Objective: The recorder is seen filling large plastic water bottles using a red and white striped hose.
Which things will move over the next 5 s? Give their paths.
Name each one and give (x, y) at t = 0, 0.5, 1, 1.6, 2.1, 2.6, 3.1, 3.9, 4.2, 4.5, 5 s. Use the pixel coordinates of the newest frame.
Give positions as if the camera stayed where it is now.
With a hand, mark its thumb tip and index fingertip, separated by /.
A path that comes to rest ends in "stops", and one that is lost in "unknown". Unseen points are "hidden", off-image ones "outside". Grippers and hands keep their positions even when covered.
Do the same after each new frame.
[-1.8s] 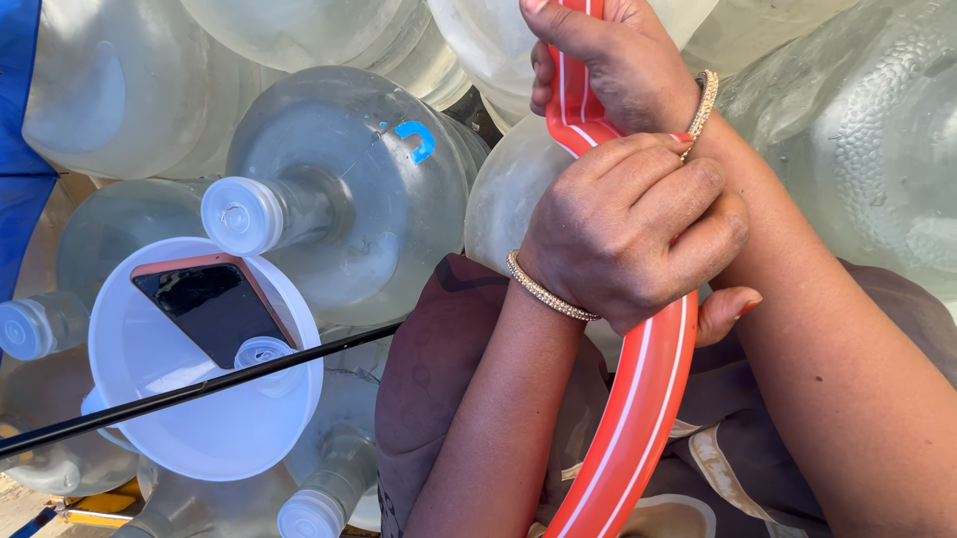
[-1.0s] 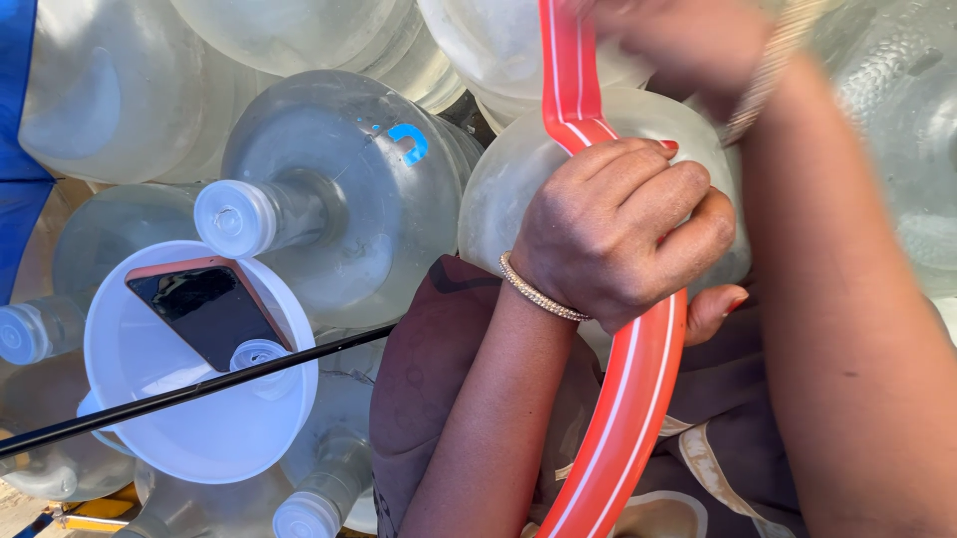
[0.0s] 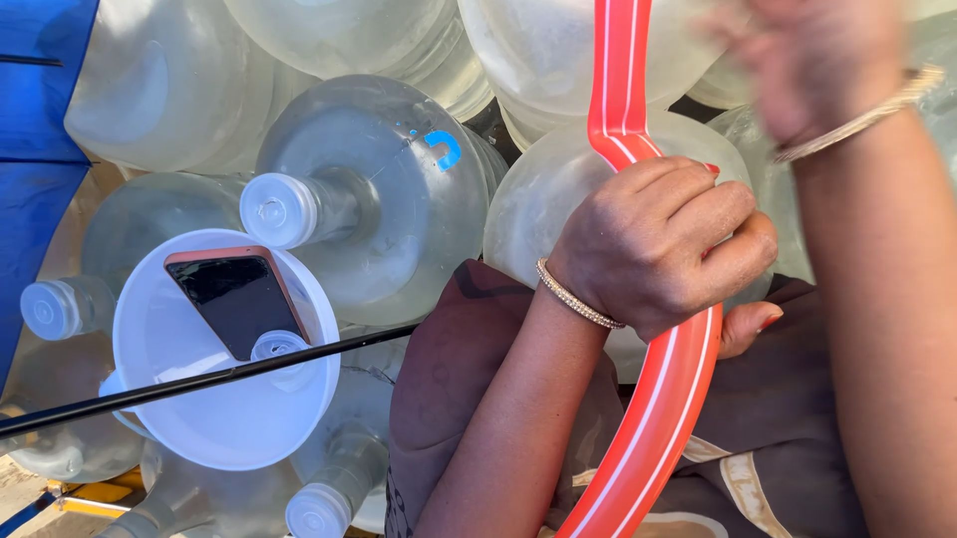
red and white striped hose: (628, 148) (631, 141) (642, 136) (652, 141) (650, 150) (646, 147) (645, 149) (645, 147) (642, 152) (644, 150) (639, 156)
left hand: (782, 306)/(743, 238) (808, 298)/(758, 226) (821, 289)/(775, 219) (838, 292)/(794, 213) (838, 300)/(791, 221) (835, 300)/(787, 220) (834, 304)/(779, 227) (829, 297)/(780, 218) (831, 301)/(782, 222) (835, 310)/(788, 226) (825, 318)/(768, 241)
right hand: outside (569, 38)/(579, 63) (573, 37)/(590, 68) (571, 37)/(590, 71) (569, 51)/(571, 83) (566, 42)/(589, 85) (565, 41)/(588, 86) (559, 48)/(583, 91) (556, 52)/(579, 94) (566, 49)/(587, 87) (564, 46)/(591, 86)

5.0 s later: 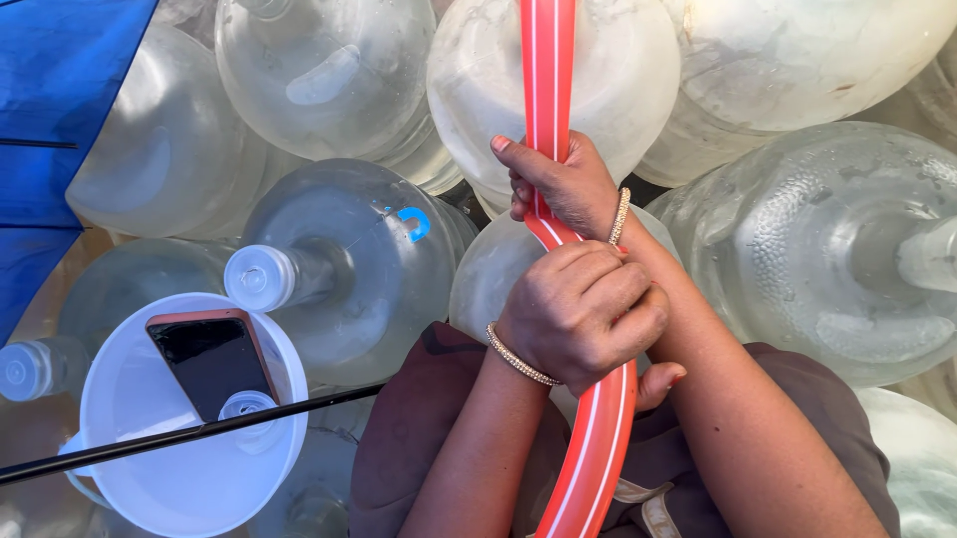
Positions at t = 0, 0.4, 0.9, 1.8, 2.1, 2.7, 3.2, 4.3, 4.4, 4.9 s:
right hand: (497, 141)/(522, 171) (497, 141)/(521, 171) (499, 141)/(520, 171) (502, 143)/(526, 168) (504, 143)/(523, 169) (506, 140)/(525, 170) (504, 140)/(524, 171) (509, 168)/(511, 162) stops

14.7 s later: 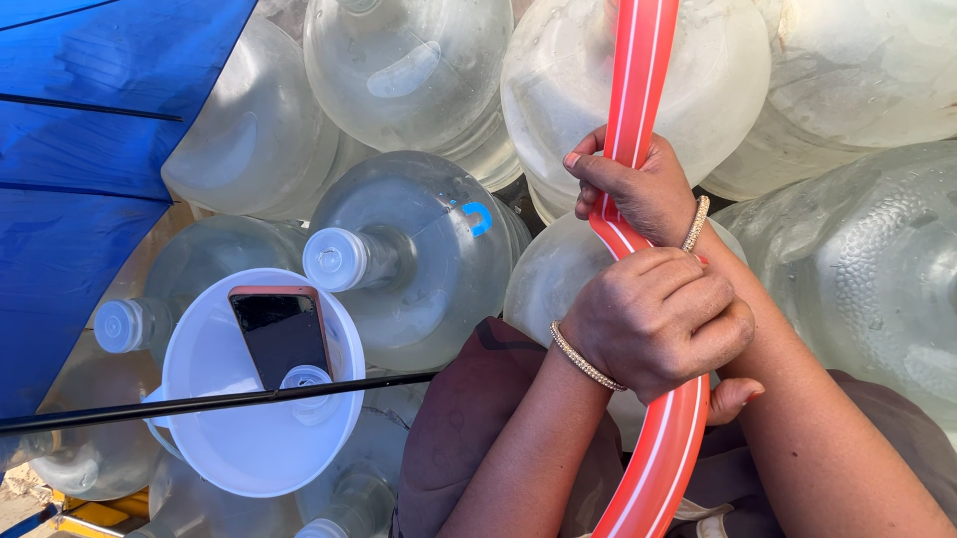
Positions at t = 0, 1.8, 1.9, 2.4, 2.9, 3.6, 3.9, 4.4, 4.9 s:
red and white striped hose: (619, 236) (634, 237) (629, 240) (624, 234) (626, 236) (634, 234) (636, 231) (640, 252) (650, 261)
left hand: (760, 383)/(720, 326) (767, 384)/(724, 327) (759, 384)/(717, 328) (759, 391)/(718, 328) (765, 391)/(722, 332) (776, 386)/(734, 324) (779, 383)/(735, 322) (786, 409)/(736, 341) (776, 405)/(744, 352)

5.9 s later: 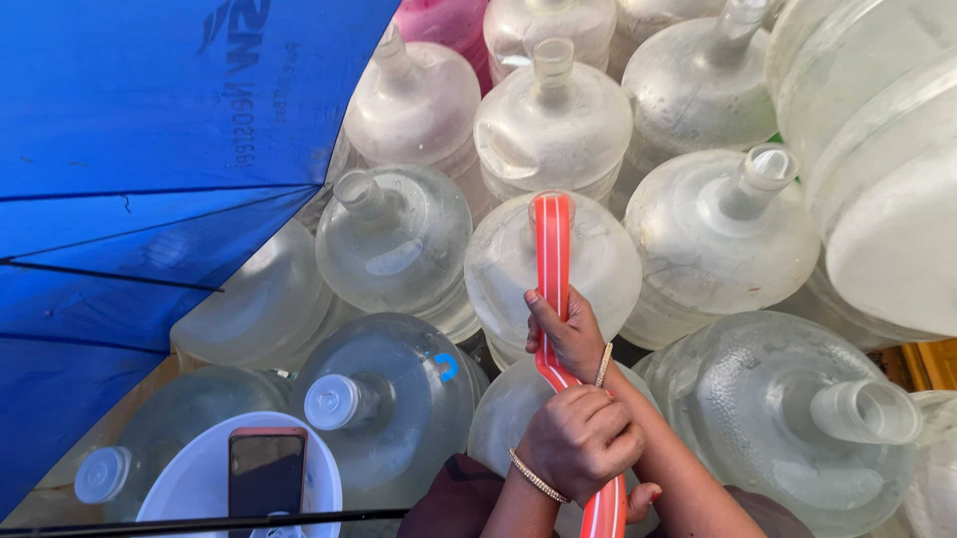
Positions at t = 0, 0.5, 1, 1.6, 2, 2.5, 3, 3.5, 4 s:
left hand: (657, 484)/(620, 442) (655, 488)/(615, 436) (614, 443)/(600, 438) (615, 447)/(602, 441) (617, 447)/(605, 440) (622, 453)/(608, 442) (623, 456)/(608, 442) (630, 465)/(611, 445) (632, 467)/(611, 444)

